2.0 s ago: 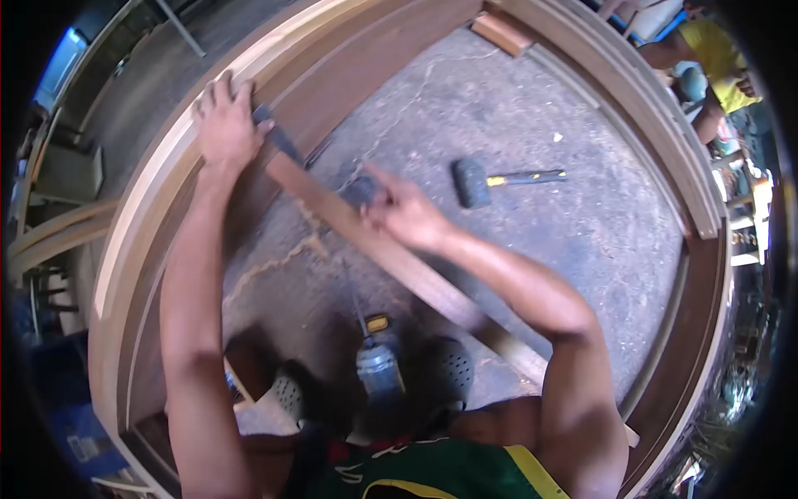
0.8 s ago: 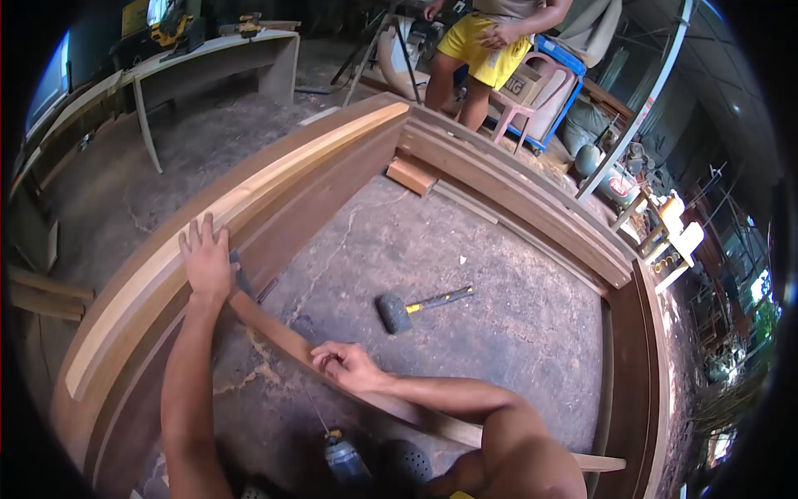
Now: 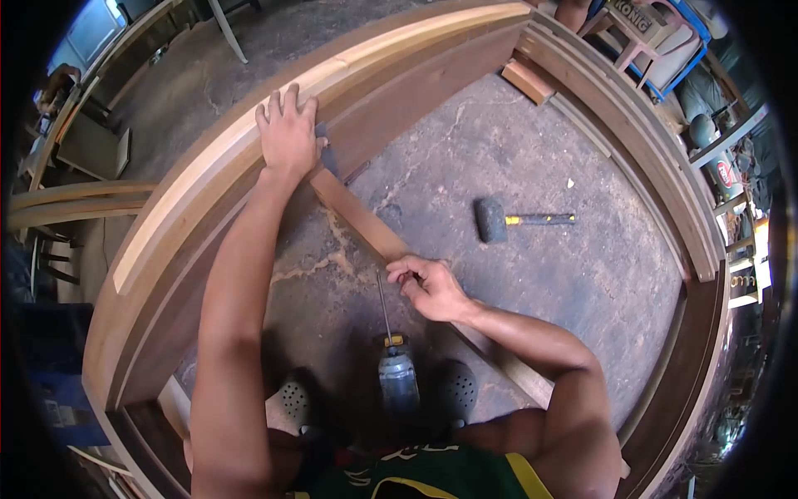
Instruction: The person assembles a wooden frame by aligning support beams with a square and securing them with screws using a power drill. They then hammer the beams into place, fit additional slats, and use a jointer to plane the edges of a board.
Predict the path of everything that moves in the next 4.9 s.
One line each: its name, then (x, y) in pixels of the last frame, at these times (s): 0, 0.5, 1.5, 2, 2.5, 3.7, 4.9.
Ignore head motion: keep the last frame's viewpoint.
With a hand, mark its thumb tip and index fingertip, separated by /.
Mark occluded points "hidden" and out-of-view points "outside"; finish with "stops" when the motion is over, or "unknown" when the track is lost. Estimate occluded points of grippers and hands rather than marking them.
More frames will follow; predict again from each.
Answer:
cordless power drill: (398, 377) (398, 377) (398, 377) (398, 377) (398, 377) (396, 378) (381, 376)
left hand: (318, 139)/(313, 99) (318, 139)/(313, 99) (319, 141)/(313, 100) (319, 139)/(313, 99) (319, 141)/(315, 101) (281, 225)/(279, 196) (216, 359)/(216, 353)

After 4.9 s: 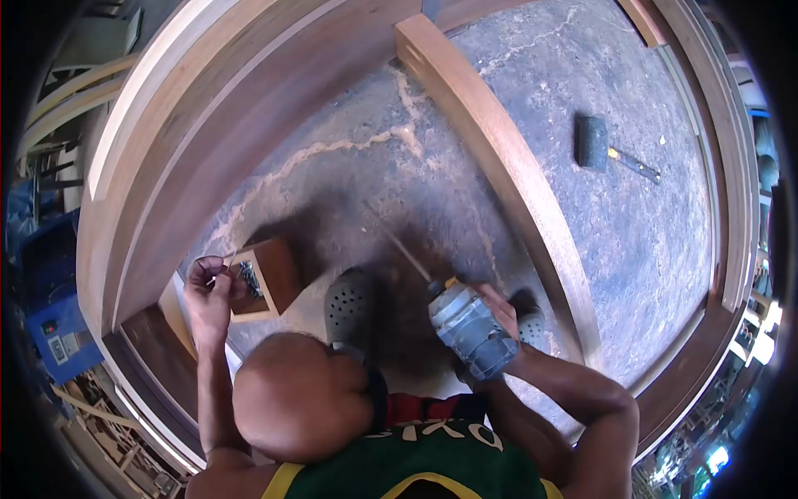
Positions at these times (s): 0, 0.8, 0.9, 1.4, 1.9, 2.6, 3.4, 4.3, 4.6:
cordless power drill: (471, 327) (479, 273) (477, 271) (476, 265) (474, 247) (478, 231) (458, 203) (455, 194) (451, 192)
metal screw: (229, 261) (396, 116) (394, 115) (398, 110) (409, 107) (414, 87) (415, 80) (407, 72) (406, 73)
left hand: (224, 269)/(225, 258) (391, 126)/(402, 120) (393, 123)/(402, 117) (402, 121)/(411, 118) (407, 116)/(422, 118) (396, 65)/(413, 53) (393, 54)/(416, 50) stops
right hand: (454, 339)/(454, 294) (445, 293)/(450, 255) (439, 291)/(445, 251) (442, 280)/(449, 244) (443, 261)/(450, 225) (443, 243)/(454, 208) (426, 214)/(435, 182) (427, 202)/(430, 174) (420, 202)/(426, 174)

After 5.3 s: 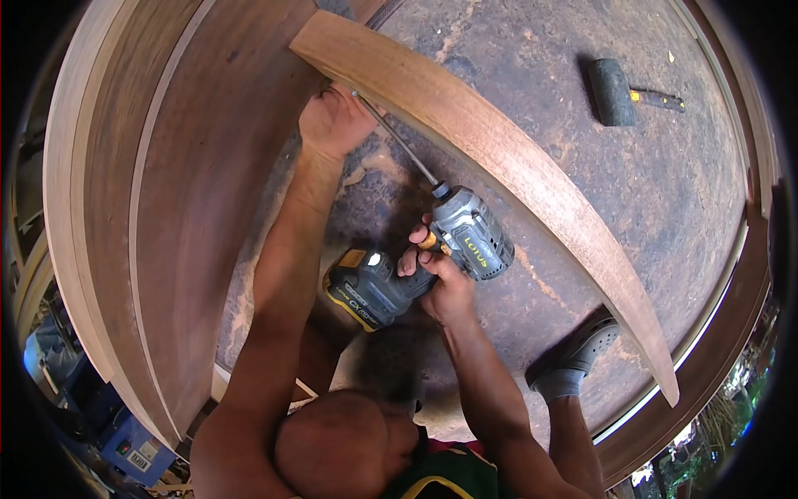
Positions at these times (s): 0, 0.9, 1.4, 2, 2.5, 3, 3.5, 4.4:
cordless power drill: (464, 237) (461, 233) (458, 228) (456, 220) (452, 216) (451, 212) (450, 212) (406, 253)
left hand: (317, 69)/(345, 55) (317, 70)/(345, 55) (318, 69)/(345, 55) (317, 68)/(343, 54) (318, 72)/(343, 56) (323, 78)/(344, 55) (340, 78)/(361, 59) (258, 39)/(279, 15)
right hand: (425, 261)/(426, 218) (421, 257)/(422, 222) (420, 251)/(419, 208) (415, 240)/(413, 214) (413, 244)/(410, 200) (411, 239)/(407, 198) (411, 239)/(408, 196) (386, 253)/(387, 222)

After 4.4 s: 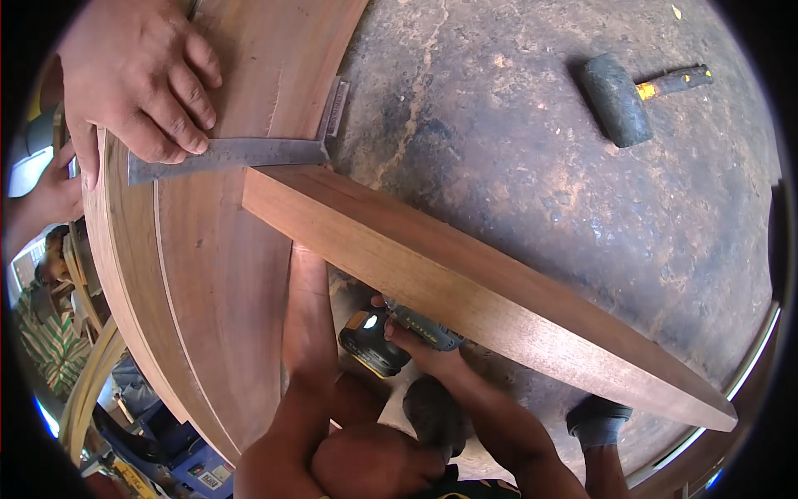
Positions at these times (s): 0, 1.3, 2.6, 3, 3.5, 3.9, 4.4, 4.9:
cordless power drill: (411, 331) (406, 325) (408, 326) (408, 324) (406, 324) (404, 327) (381, 340) (377, 341)
left hand: (245, 154)/(252, 130) (287, 187)/(307, 162) (296, 183)/(314, 153) (300, 147)/(329, 119) (308, 154)/(330, 130) (303, 154)/(325, 127) (302, 153)/(323, 126) (313, 151)/(335, 132)
right hand: (394, 331)/(391, 304) (394, 327)/(391, 305) (394, 328)/(391, 301) (394, 328)/(392, 302) (395, 327)/(392, 304) (393, 328)/(390, 306) (388, 328)/(387, 313) (386, 333)/(390, 327)

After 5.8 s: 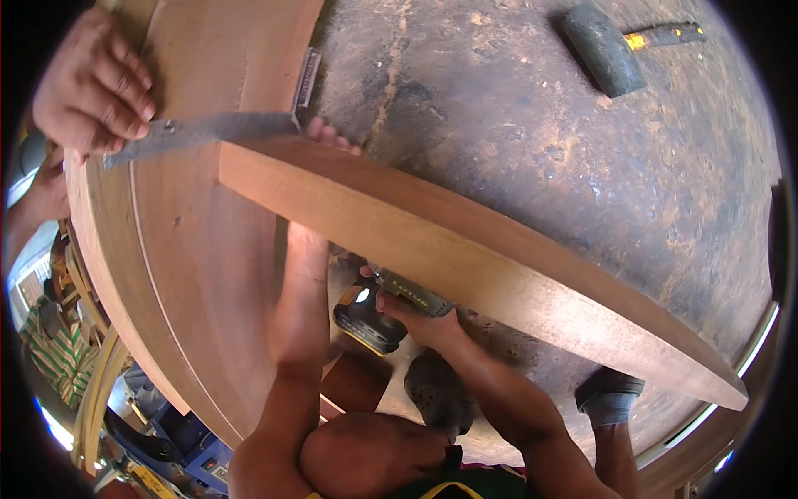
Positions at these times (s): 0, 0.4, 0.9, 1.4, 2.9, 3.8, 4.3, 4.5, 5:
cordless power drill: (401, 297) (453, 249) (515, 320) (487, 342) (378, 328) (378, 328) (378, 328) hidden hidden
left hand: (292, 159)/(316, 132) (278, 183)/(285, 163) (259, 187)/(283, 136) (269, 313)/(297, 267) (327, 471)/(295, 443) outside unknown
right hand: (383, 303)/(381, 279) (403, 308)/(399, 270) (476, 380)/(473, 339) (409, 433)/(394, 407) unknown

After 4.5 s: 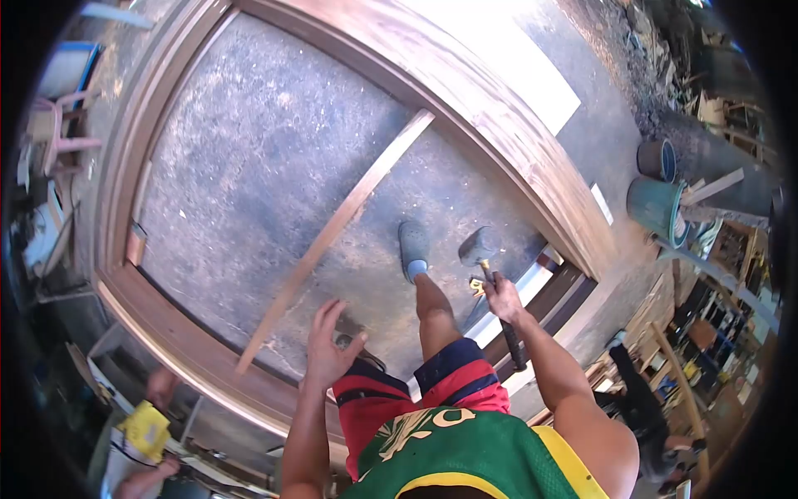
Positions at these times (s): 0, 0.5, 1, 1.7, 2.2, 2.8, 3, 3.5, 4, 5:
rubber mallet: (487, 273) (489, 295) (409, 258) (434, 173) (421, 163) (432, 167) (422, 160) (436, 171) (412, 156) (417, 160)
wooden support beam: (332, 230) (332, 230) (332, 230) (379, 176) (377, 172) (379, 166) (377, 166) (379, 164) (379, 174) (376, 177)
left hand: (355, 334)/(336, 303) (192, 196)/(186, 157) (364, 107)/(358, 93) (421, 127)/(417, 110) (418, 125)/(420, 113) (414, 124)/(420, 110) (413, 123)/(418, 111) (409, 114)/(421, 118) (412, 111)/(425, 122) (412, 113)/(424, 124)
right hand: (485, 282)/(490, 281) (485, 303)/(480, 304) (410, 255)/(413, 256) (423, 175)/(436, 174) (413, 168)/(424, 166) (420, 169)/(432, 169) (410, 166)/(423, 164) (399, 184)/(418, 172) (388, 181)/(404, 164) (387, 183)/(402, 168)

